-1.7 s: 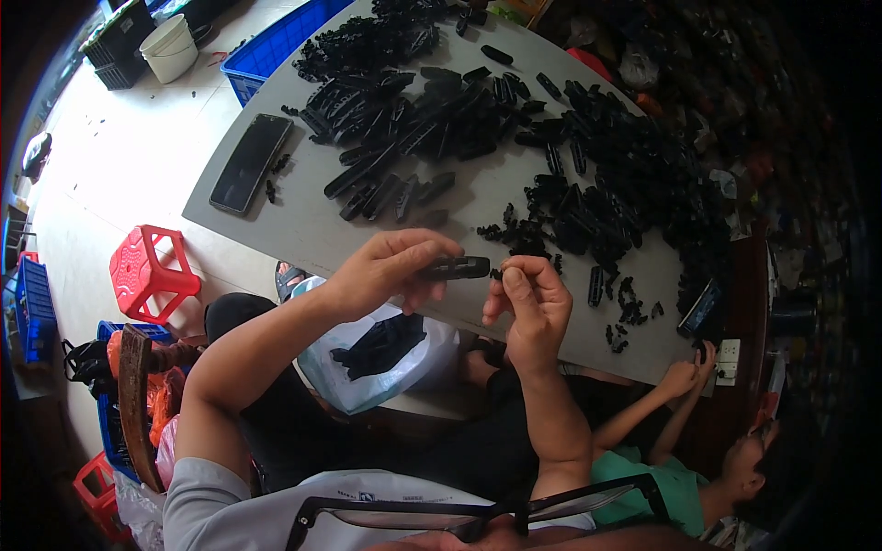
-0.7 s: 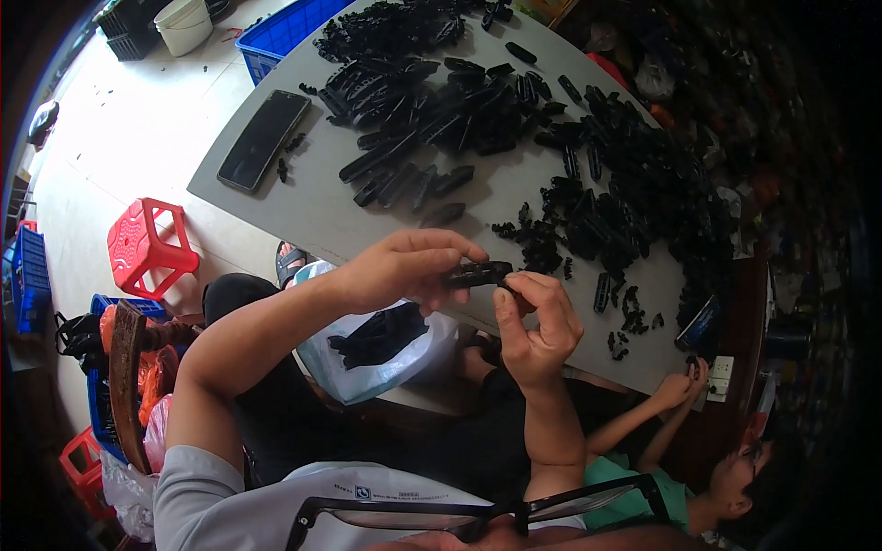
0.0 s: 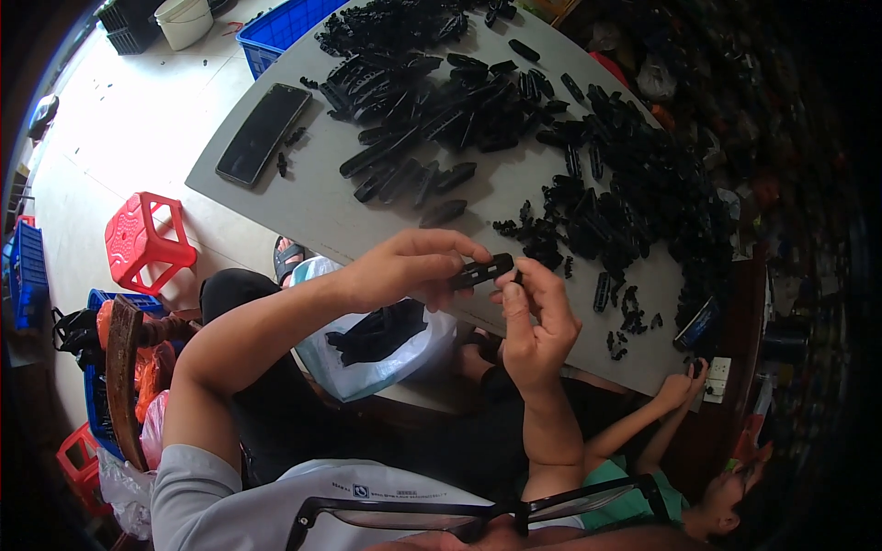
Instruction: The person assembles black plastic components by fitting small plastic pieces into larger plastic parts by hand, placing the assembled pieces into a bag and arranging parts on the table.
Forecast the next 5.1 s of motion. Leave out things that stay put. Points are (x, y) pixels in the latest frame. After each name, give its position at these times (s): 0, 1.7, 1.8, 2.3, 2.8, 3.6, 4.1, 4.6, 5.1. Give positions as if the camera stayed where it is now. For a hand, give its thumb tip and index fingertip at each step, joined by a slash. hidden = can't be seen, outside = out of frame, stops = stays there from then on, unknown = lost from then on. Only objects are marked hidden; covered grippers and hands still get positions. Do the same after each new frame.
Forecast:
long black plastic shell: (480, 271) (470, 277) (468, 277) (454, 284) (432, 313) hidden hidden hidden hidden
long black plastic shell: (444, 214) (444, 214) (444, 214) (444, 214) (444, 214) (465, 211) (466, 217) (464, 252) (480, 282)
small black plastic clip: hidden hidden hidden hidden hidden (500, 262) (490, 255) (507, 257) (502, 281)
left hand: (457, 259)/(481, 260) (459, 301)/(470, 271) (460, 300)/(470, 274) (456, 286)/(459, 280) (426, 250)/(410, 255) (455, 219)/(425, 206) (462, 227)/(443, 210) (445, 263)/(459, 238) (463, 294)/(483, 276)
right hand: (511, 284)/(518, 263) (492, 270)/(487, 276) (489, 271)/(485, 277) (464, 282)/(456, 289) (421, 318)/(426, 307) (507, 272)/(513, 275) (501, 264)/(501, 255) (511, 269)/(510, 257) (505, 291)/(517, 277)

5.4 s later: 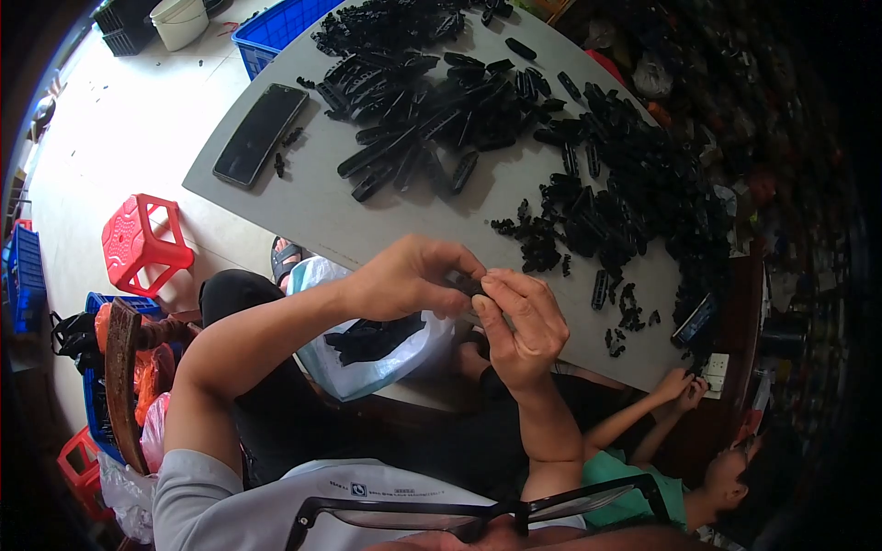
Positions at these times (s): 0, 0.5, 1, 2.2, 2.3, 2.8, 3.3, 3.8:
long black plastic shell: (466, 284) (473, 280) (430, 303) hidden hidden hidden hidden hidden
long black plastic shell: (436, 172) (436, 172) (436, 172) (466, 245) (464, 246) (473, 263) (467, 270) (480, 272)
small black plastic clip: hidden hidden hidden (508, 240) (511, 250) (493, 259) hidden hidden
left hand: (462, 306)/(481, 284) (461, 285)/(474, 272) (439, 262)/(447, 251) (449, 243)/(464, 229) (451, 257)/(465, 236) (456, 280)/(477, 256) (463, 289)/(481, 271) (457, 268)/(471, 257)
right hand: (480, 296)/(485, 282) (479, 286)/(486, 273) (433, 322)/(443, 308) (514, 246)/(516, 244) (524, 249)/(519, 249) (505, 263)/(498, 249) (478, 278)/(482, 259) (469, 276)/(466, 263)

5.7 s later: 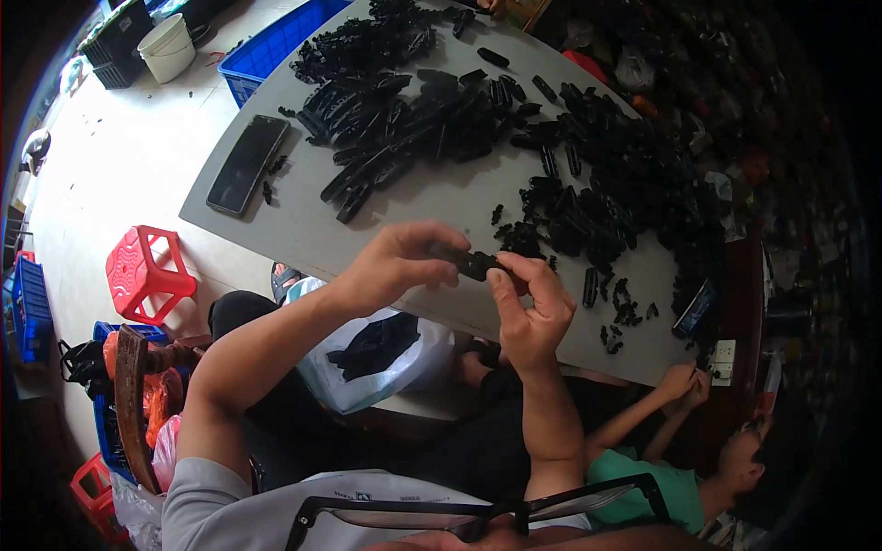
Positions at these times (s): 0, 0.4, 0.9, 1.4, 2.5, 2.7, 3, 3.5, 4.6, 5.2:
long black plastic shell: (466, 262) (461, 271) (459, 272) (449, 270) hidden hidden hidden hidden hidden hidden
bunch of black plastic parts: hidden hidden hidden hidden hidden hidden hidden (607, 153) (567, 161) (496, 183)
left hand: (450, 271)/(461, 250) (455, 284)/(469, 260) (454, 285)/(467, 267) (453, 289)/(463, 268) (418, 234)/(416, 222) (422, 225)/(424, 210) (435, 229)/(441, 215) (610, 175)/(618, 146) (566, 181)/(568, 167) (513, 191)/(512, 179)
right hand: (496, 269)/(503, 256) (486, 279)/(494, 264) (485, 285)/(484, 259) (472, 275)/(470, 276) (421, 292)/(442, 268) (464, 238)/(497, 205) (457, 232)/(482, 201) (466, 239)/(488, 228) (469, 244)/(484, 235) (477, 243)/(491, 237)

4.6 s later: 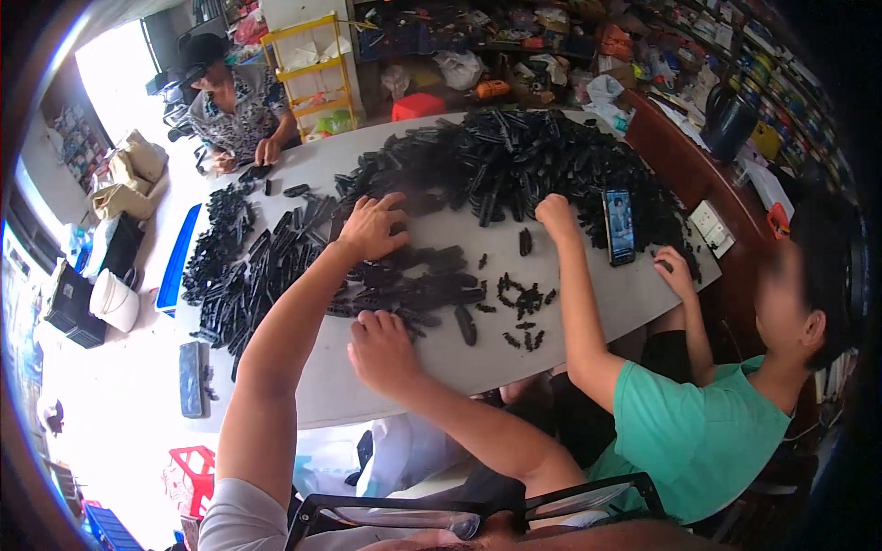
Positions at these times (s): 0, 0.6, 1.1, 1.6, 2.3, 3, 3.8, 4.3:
long black plastic shell: hidden hidden hidden hidden hidden (302, 397) (330, 383) (323, 378)
bunch of black plastic parts: (395, 220) (342, 290) (312, 319) (299, 323) (298, 329) hidden hidden hidden
left hand: (405, 237)/(404, 223) (356, 287)/(354, 276) (324, 329)/(313, 299) (318, 336)/(316, 323) (302, 332)/(300, 311) (308, 409)/(296, 383) (330, 397)/(330, 382) (324, 393)/(326, 374)
right hand: (353, 349)/(358, 334) (358, 344)/(364, 333) (365, 335)/(369, 323) (369, 333)/(368, 319) (367, 329)/(357, 317) (395, 355)/(391, 342) (379, 343)/(388, 338) (368, 347)/(368, 345)

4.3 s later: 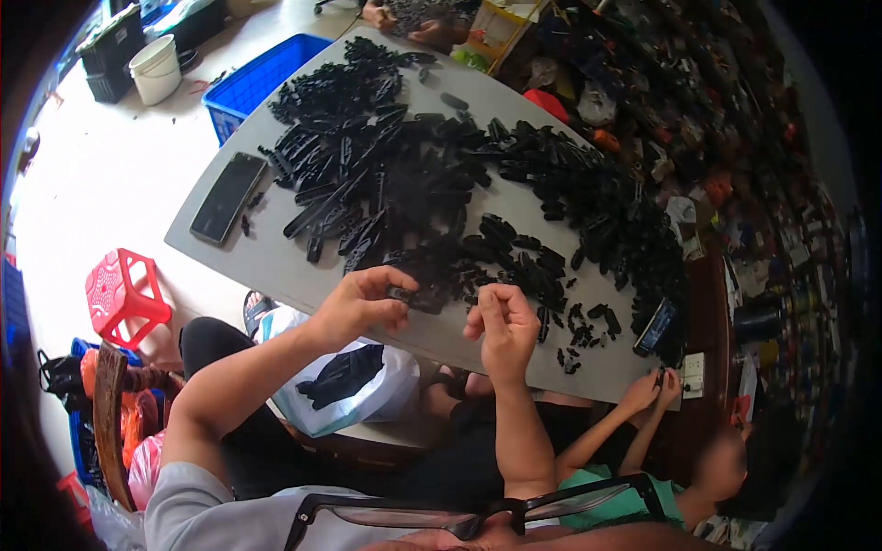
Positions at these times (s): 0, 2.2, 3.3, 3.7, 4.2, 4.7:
left hand: (404, 309)/(414, 290) (389, 307)/(406, 287) (403, 318)/(418, 298) (412, 328)/(427, 308) stops
right hand: (482, 295)/(479, 293) (429, 307)/(435, 291) (434, 320)/(444, 306) (430, 323)/(434, 309) (427, 320)/(424, 296) (429, 309)/(428, 313)

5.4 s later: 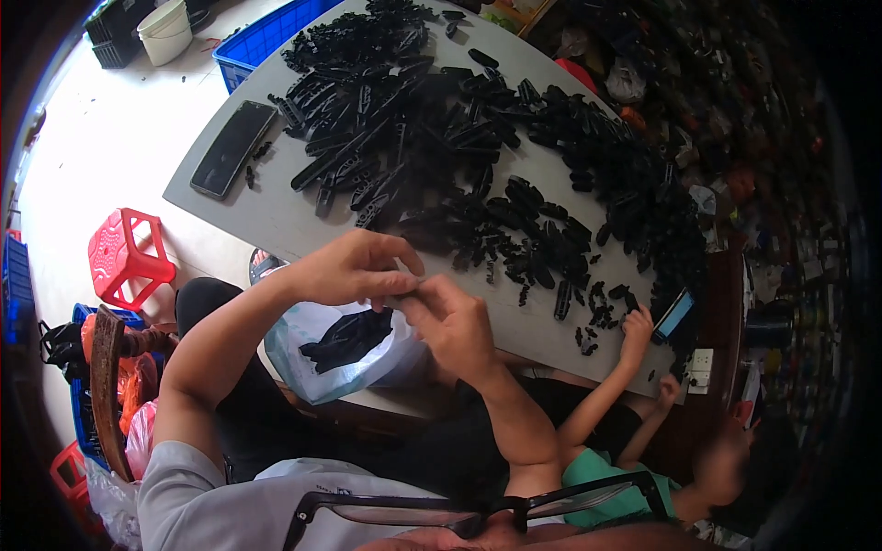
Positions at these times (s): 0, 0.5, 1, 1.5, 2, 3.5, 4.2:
long black plastic shell: hidden hidden (423, 256) (425, 249) (429, 256) (432, 277) (427, 285)
left hand: (413, 282)/(415, 282) (402, 264)/(417, 247) (412, 274)/(412, 258) (409, 265)/(416, 242) (412, 268)/(422, 245) (431, 291)/(444, 274) (426, 293)/(434, 288)
right hand: (403, 303)/(411, 297) (482, 271)/(496, 274) (481, 281)/(484, 275) (484, 281)/(493, 269) (471, 280)/(476, 265) (446, 286)/(454, 273) (429, 302)/(432, 293)

